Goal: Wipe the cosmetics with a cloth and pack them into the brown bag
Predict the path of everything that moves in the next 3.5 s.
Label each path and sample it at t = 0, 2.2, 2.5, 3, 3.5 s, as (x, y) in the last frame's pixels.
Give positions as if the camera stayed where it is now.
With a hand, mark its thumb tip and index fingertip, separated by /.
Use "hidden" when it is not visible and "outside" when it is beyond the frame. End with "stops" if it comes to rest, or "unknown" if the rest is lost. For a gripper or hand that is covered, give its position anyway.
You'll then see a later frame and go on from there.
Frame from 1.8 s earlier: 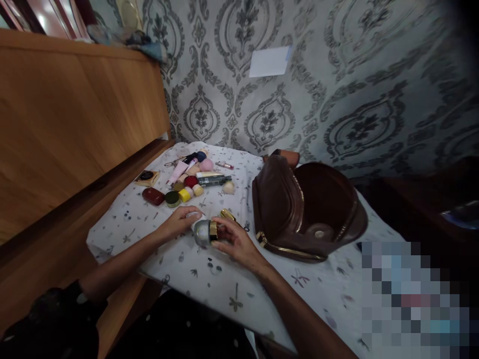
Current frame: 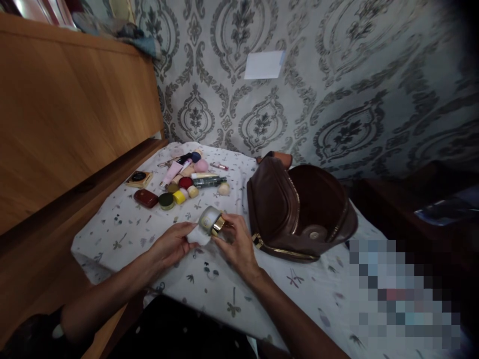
frosted glass jar with gold lid: (212, 221) (308, 195) (338, 188) hidden hidden
white wiping cloth: (198, 236) (211, 218) (211, 220) stops
left hand: (200, 223)/(199, 226) (223, 209)/(212, 217) (224, 217)/(211, 225) (220, 222)/(211, 223) (222, 225)/(214, 224)
right hand: (211, 235)/(219, 218) (302, 222)/(330, 181) (340, 200)/(344, 178) (310, 223)/(297, 208) (311, 225)/(296, 209)

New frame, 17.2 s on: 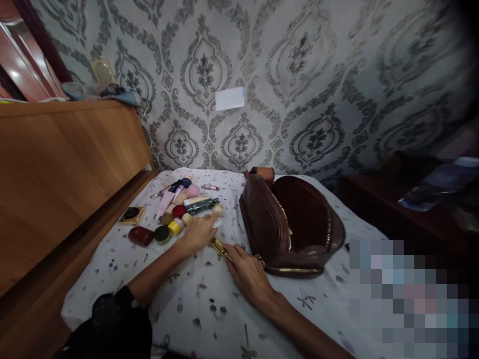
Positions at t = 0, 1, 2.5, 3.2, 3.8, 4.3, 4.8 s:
white wiping cloth: (217, 222) (197, 250) (204, 263) (207, 270) (197, 266) (203, 268) (200, 263)
small jar with yellow lid: (176, 226) (204, 264) (216, 270) (222, 264) (214, 266) (221, 256) (217, 262)
left hand: (213, 226)/(215, 219) (206, 254)/(201, 246) (202, 265)/(208, 260) (203, 275)/(216, 266) (202, 262)/(207, 257) (207, 266)/(207, 259) (204, 262)/(207, 252)
right hand: (229, 259)/(221, 249) (203, 278)/(203, 247) (215, 282)/(211, 256) (216, 273)/(214, 253) (210, 282)/(217, 258) (218, 266)/(222, 253) (216, 274)/(216, 254)

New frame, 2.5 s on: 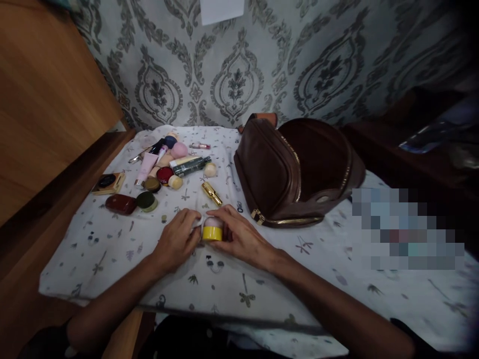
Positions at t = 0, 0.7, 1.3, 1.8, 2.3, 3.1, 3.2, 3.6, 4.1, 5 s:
white wiping cloth: (198, 225) (203, 232) (191, 229) (198, 230) (194, 226) (190, 231) (190, 232) (210, 227) (205, 234) (199, 241)
small jar with yellow lid: (213, 230) (218, 224) (211, 227) (217, 216) (213, 222) (204, 235) (205, 236) (211, 235) (213, 225) (213, 226)
left hand: (197, 228)/(202, 221) (199, 238)/(213, 226) (196, 225)/(202, 219) (203, 228)/(202, 221) (198, 224)/(201, 214) (198, 226)/(203, 219) (199, 226)/(205, 221) (204, 239)/(221, 236) (202, 252)/(213, 259) (199, 243)/(207, 232)
right hand: (212, 242)/(206, 217) (213, 234)/(209, 214) (207, 244)/(213, 218) (214, 226)/(218, 212) (212, 234)/(211, 215) (206, 246)/(206, 229) (206, 247)/(206, 229) (206, 247)/(214, 237) (209, 240)/(208, 226) (209, 241)/(205, 215)

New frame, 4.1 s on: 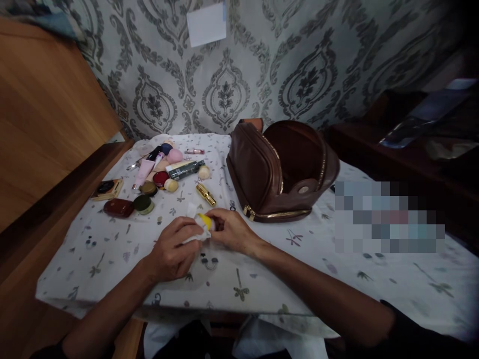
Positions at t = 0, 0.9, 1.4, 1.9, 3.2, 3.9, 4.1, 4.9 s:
white wiping cloth: (197, 227) (191, 235) (235, 254) (298, 237) (300, 257) (296, 258) stops
small jar with yellow lid: (207, 222) (207, 223) (282, 199) (311, 155) hidden (292, 190) stops
left hand: (194, 245)/(205, 250) (192, 237)/(199, 226) (239, 236)/(241, 233) (311, 234)/(306, 202) (298, 240)/(302, 206) (295, 240)/(301, 203) stops
right hand: (203, 236)/(202, 223) (203, 237)/(198, 212) (270, 208)/(277, 188) (302, 162)/(299, 143) (295, 198)/(273, 183) (294, 181)/(284, 171) (298, 175)/(289, 172) (303, 183)/(294, 180)

